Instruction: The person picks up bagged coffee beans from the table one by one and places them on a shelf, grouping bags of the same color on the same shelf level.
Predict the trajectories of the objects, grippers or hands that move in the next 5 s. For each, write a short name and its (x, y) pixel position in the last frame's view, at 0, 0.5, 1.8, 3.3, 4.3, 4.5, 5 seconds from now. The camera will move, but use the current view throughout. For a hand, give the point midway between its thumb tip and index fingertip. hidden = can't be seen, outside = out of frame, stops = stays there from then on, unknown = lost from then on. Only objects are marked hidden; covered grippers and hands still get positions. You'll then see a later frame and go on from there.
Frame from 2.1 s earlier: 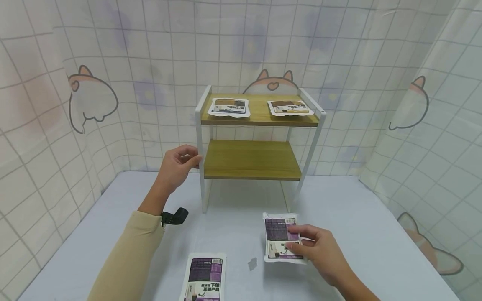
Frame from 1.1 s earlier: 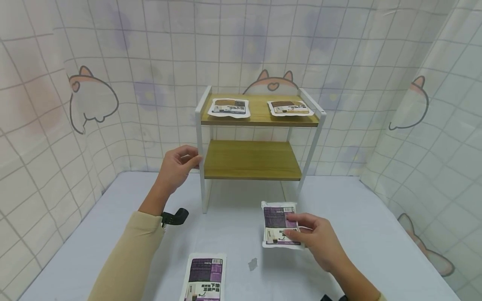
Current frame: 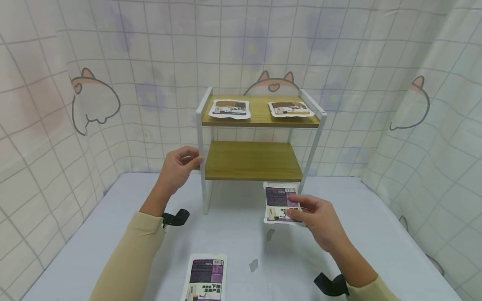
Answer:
purple and white coffee bag: (283, 203) (283, 194) (283, 183) (282, 178) stops
right hand: (285, 201) (284, 195) (285, 183) (284, 178) stops

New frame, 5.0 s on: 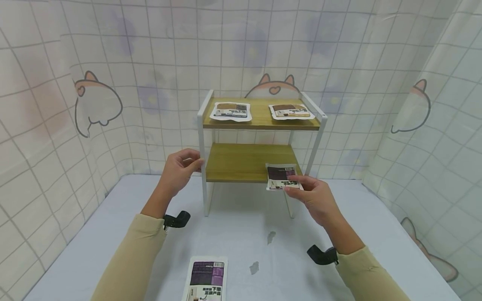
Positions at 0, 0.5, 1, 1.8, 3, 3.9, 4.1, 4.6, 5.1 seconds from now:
purple and white coffee bag: (283, 177) (283, 175) (283, 173) (282, 170) (281, 166) stops
right hand: (284, 181) (284, 180) (284, 179) (284, 178) (281, 175) (281, 174) (281, 174) (279, 180) (271, 193)

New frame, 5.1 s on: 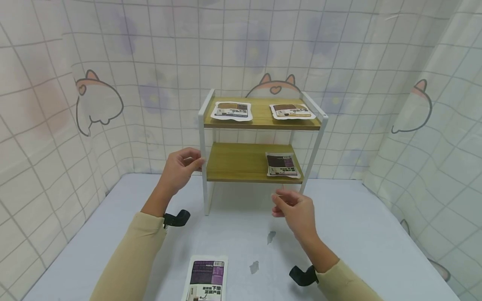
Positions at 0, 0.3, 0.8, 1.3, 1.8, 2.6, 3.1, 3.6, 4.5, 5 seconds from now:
right hand: (271, 193) (263, 201) (250, 218) (240, 232) (228, 252) (215, 267) (214, 270) stops

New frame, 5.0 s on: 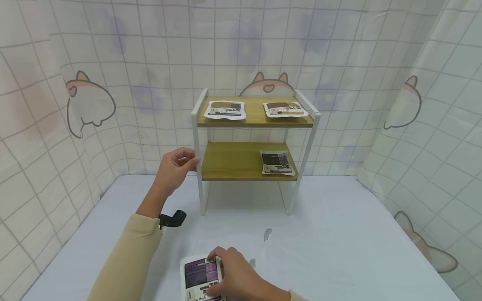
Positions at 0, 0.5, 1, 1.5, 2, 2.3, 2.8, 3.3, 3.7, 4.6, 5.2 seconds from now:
purple and white coffee bag: (203, 282) (205, 280) (206, 280) (206, 281) (205, 281) (205, 279) (206, 275) (207, 269) (208, 264) (212, 245) (217, 231)
right hand: (208, 271) (212, 270) (213, 270) (213, 272) (212, 273) (212, 271) (212, 266) (213, 261) (216, 255) (220, 239) (224, 226)

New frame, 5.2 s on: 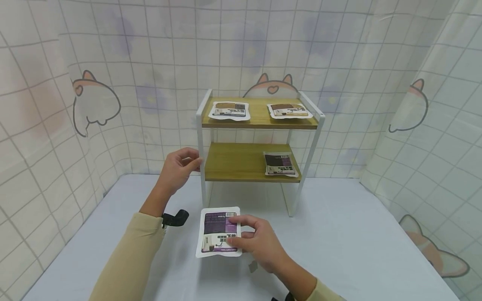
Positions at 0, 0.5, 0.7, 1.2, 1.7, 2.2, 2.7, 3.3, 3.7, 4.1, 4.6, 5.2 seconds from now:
purple and white coffee bag: (220, 232) (222, 220) (223, 216) (224, 207) (224, 198) (224, 192) (224, 188) (225, 183) (225, 181) stops
right hand: (227, 227) (230, 217) (231, 213) (232, 203) (233, 196) (232, 189) (232, 186) (232, 183) (232, 181) (232, 179) (230, 179) (226, 184)

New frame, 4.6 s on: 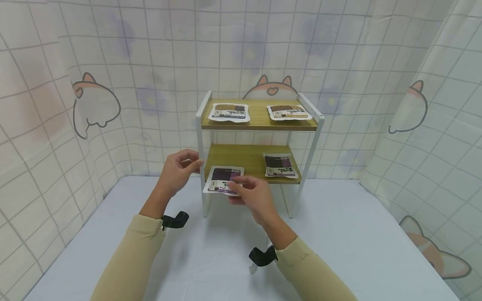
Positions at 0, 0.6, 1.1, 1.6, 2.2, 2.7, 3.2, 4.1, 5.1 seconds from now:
purple and white coffee bag: (224, 180) (225, 180) (225, 179) (226, 176) (226, 174) (227, 171) (227, 169) stops

